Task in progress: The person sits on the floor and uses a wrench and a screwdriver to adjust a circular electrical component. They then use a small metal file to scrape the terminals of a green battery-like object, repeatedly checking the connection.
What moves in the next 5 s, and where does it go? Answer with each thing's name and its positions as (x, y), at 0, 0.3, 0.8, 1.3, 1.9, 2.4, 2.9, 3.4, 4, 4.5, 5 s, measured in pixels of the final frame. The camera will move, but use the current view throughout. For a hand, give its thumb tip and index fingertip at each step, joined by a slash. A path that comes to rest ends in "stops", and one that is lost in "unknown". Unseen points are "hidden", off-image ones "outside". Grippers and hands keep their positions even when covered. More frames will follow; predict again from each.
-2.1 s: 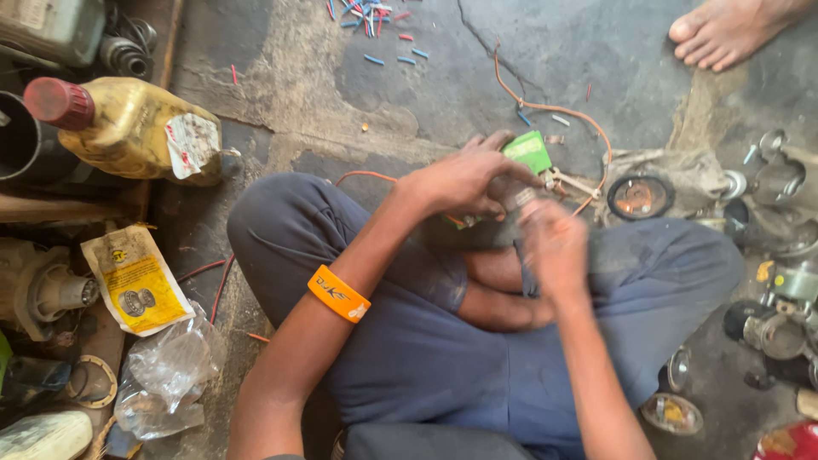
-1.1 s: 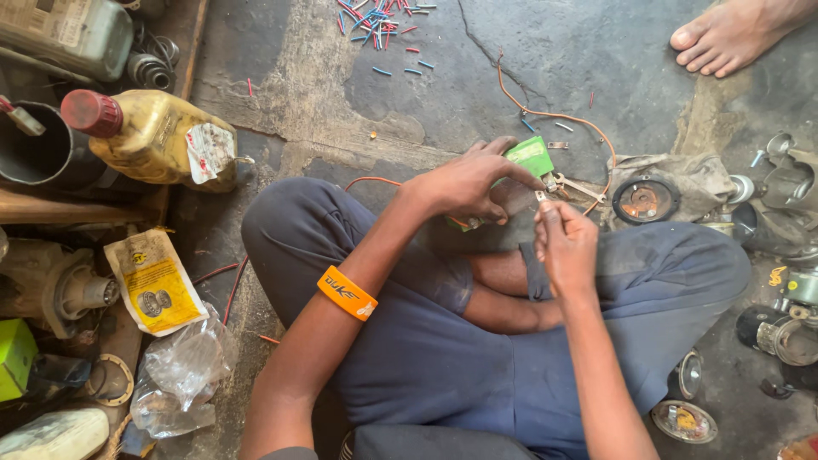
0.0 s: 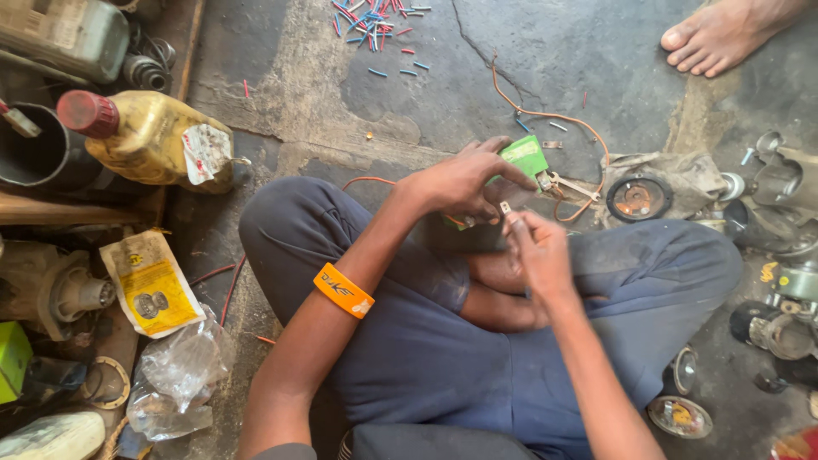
small metal contact strip with thin wire: (506, 210) (525, 199) (501, 220) (544, 220) (518, 213) (518, 207) (545, 228) (521, 221) (515, 194) stops
left hand: (486, 225)/(532, 184) (486, 226)/(532, 185) (484, 227)/(530, 186) (484, 228)/(531, 190) (481, 231)/(528, 191) (482, 231)/(528, 191) (485, 230)/(529, 192) (484, 228)/(529, 189) (486, 221)/(508, 136) (344, 218)/(292, 179) (356, 234)/(265, 203)
right hand: (521, 212)/(513, 224) (520, 214)/(512, 230) (515, 218)/(511, 235) (555, 225)/(546, 224) (519, 220)/(517, 218) (513, 218)/(504, 232) (548, 231)/(536, 224) (530, 235)/(529, 216) (637, 261)/(678, 231) (661, 256)/(742, 245) (690, 273)/(753, 259)

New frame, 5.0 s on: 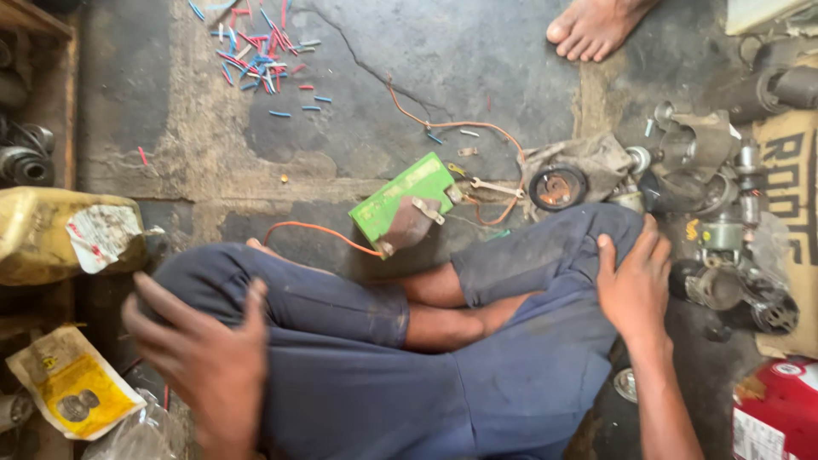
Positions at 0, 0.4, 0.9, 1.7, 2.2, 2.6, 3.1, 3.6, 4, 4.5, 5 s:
small metal contact strip with thin wire: (428, 211) (428, 211) (428, 211) (438, 190) (423, 213) (425, 217) (433, 210) (444, 209) (442, 211) (423, 221) (417, 216)
brown piece of sandpaper: (409, 224) (409, 224) (409, 224) (402, 202) (407, 202) (405, 206) (401, 205) (403, 210) (402, 207) (406, 208) (404, 194)
left hand: (258, 280)/(141, 271) (104, 221)/(228, 143) (381, 209)/(378, 161) (395, 219)/(403, 188) (398, 215)/(407, 196) (393, 238)/(418, 186) (389, 240)/(416, 188) (393, 241)/(418, 187) (389, 238)/(417, 186) (394, 238)/(418, 186) (395, 233)/(416, 181)
right hand: (602, 245)/(653, 222) (577, 329)/(573, 296) (464, 260)/(456, 227) (427, 212)/(430, 202) (426, 221)/(419, 232) (428, 217)/(427, 237) (431, 216)/(431, 241) (433, 225)/(430, 240) (436, 227)/(426, 231) (427, 222)/(422, 236) (424, 224)/(427, 248)

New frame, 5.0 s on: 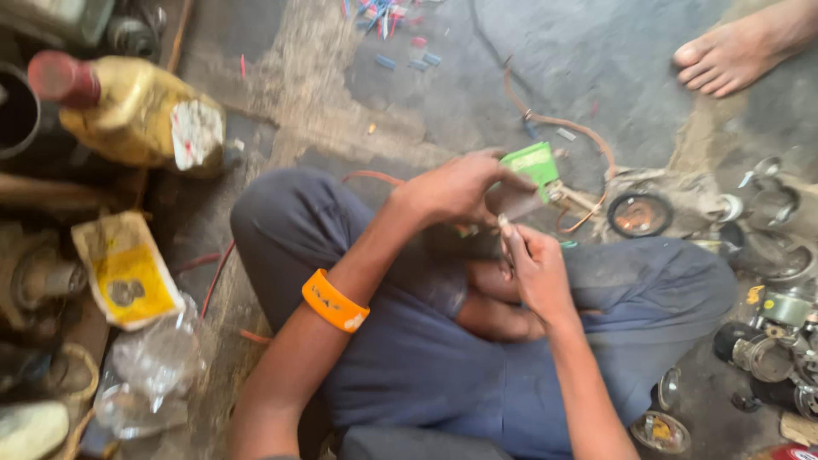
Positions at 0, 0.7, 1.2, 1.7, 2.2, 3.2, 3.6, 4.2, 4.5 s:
small metal contact strip with thin wire: (504, 222) (511, 232) (508, 243) (503, 236) (506, 236) (586, 216) (516, 230) (517, 224) (531, 224)
brown piece of sandpaper: (514, 199) (487, 182) (510, 193) (516, 199) (508, 209) (516, 202) (506, 215) stops
left hand: (491, 235)/(528, 189) (496, 204)/(514, 156) (498, 190)/(494, 167) (501, 205)/(509, 168) (517, 217)/(514, 206) (508, 223)/(511, 215) (493, 235)/(522, 210) (489, 238)/(527, 207) (487, 240)/(530, 204)
right hand: (515, 232)/(511, 257) (514, 238)/(511, 264) (511, 244)/(506, 267) (506, 240)/(501, 264) (510, 241)/(505, 263) (587, 226)/(566, 236) (518, 238)/(509, 260) (521, 232)/(515, 255) (529, 236)/(519, 256)

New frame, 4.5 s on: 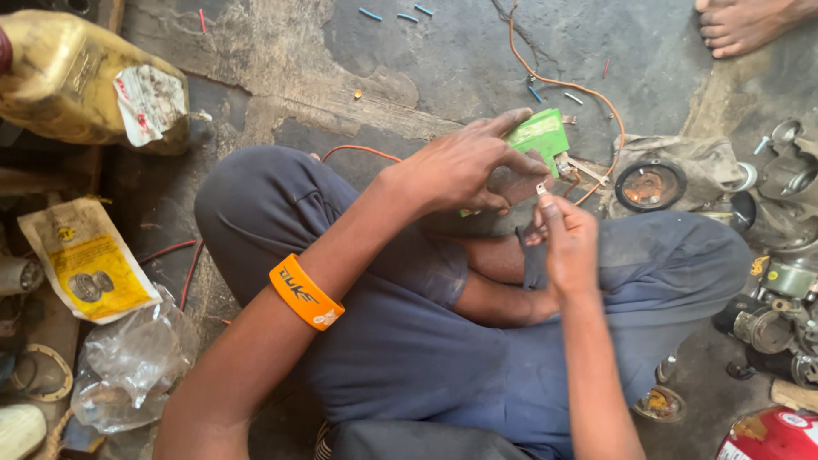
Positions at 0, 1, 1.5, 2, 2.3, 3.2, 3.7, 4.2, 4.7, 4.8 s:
small metal contact strip with thin wire: (542, 190) (552, 184) (507, 180) (520, 170) (516, 177) (505, 179) (496, 172) (498, 180) (505, 182) (529, 175)
brown piece of sandpaper: (521, 183) (520, 183) (507, 169) (500, 164) (503, 168) (502, 158) (500, 157) (506, 163) (512, 168) (510, 174)
left hand: (494, 211)/(546, 170) (501, 214)/(552, 169) (490, 195)/(543, 153) (483, 197)/(537, 149) (481, 201)/(537, 154) (486, 195)/(527, 144) (482, 193)/(531, 142) (491, 197)/(538, 144) (490, 204)/(543, 154) (491, 206)/(542, 155)
right hand: (538, 203)/(526, 226) (549, 197)/(532, 219) (508, 185)/(494, 208) (519, 178)/(510, 211) (506, 187)/(489, 201) (512, 188)/(508, 196) (507, 173)/(496, 191) (512, 177)/(495, 194) (519, 181)/(502, 194) (522, 181)/(504, 198)

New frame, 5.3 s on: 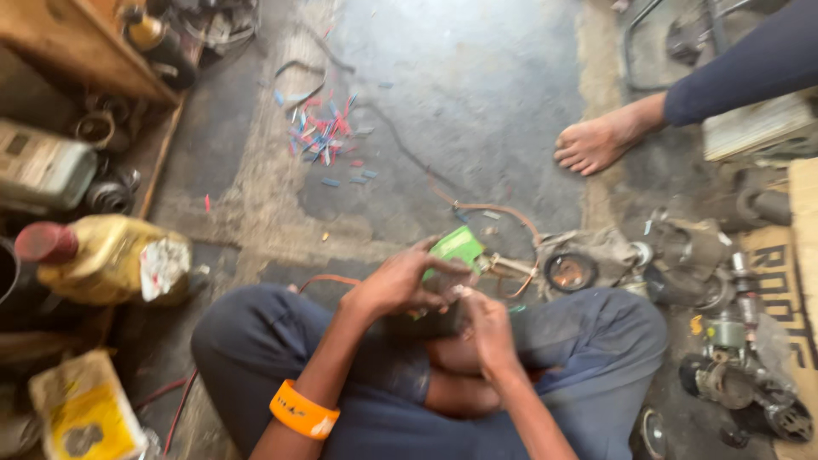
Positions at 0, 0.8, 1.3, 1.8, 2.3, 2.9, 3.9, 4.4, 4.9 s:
small metal contact strip with thin wire: (461, 291) (460, 297) (452, 304) (455, 301) (467, 303) (482, 272) (455, 295) (453, 305) (453, 307)
right hand: (460, 295)/(447, 307) (471, 290)/(469, 316) (464, 297)/(458, 315) (468, 298)/(469, 323) (476, 299)/(472, 314) (483, 286)/(485, 312) (468, 292)/(470, 318) (465, 301)/(463, 319) (455, 310)/(461, 334)

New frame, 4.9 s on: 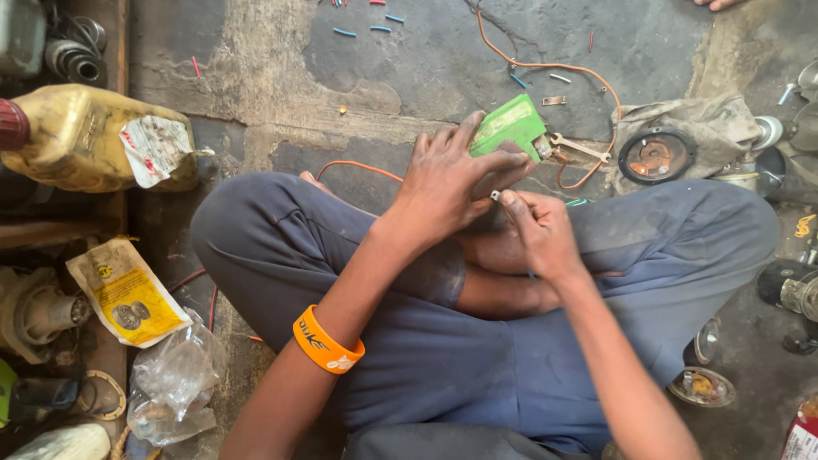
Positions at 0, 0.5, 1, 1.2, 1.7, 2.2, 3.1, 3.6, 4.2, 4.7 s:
small metal contact strip with thin wire: (497, 197) (514, 178) (497, 191) (503, 185) (510, 181) (604, 167) hidden hidden outside (504, 164)
brown piece of sandpaper: (506, 169) (508, 165) (507, 164) (505, 166) (503, 173) (488, 186) (455, 152) (457, 153) (490, 167) (485, 162)
left hand: (490, 200)/(522, 151) (493, 209)/(525, 154) (487, 199)/(525, 152) (485, 201)/(525, 154) (484, 209)/(524, 156) (482, 205)/(517, 163) (458, 162)/(492, 149) (456, 154)/(486, 160) (481, 181)/(504, 141) (486, 200)/(519, 146)
right hand: (500, 201)/(503, 229) (521, 186)/(521, 221) (513, 185)/(511, 216) (517, 184)/(511, 212) (509, 189)/(509, 222) (623, 177)/(595, 186) unknown

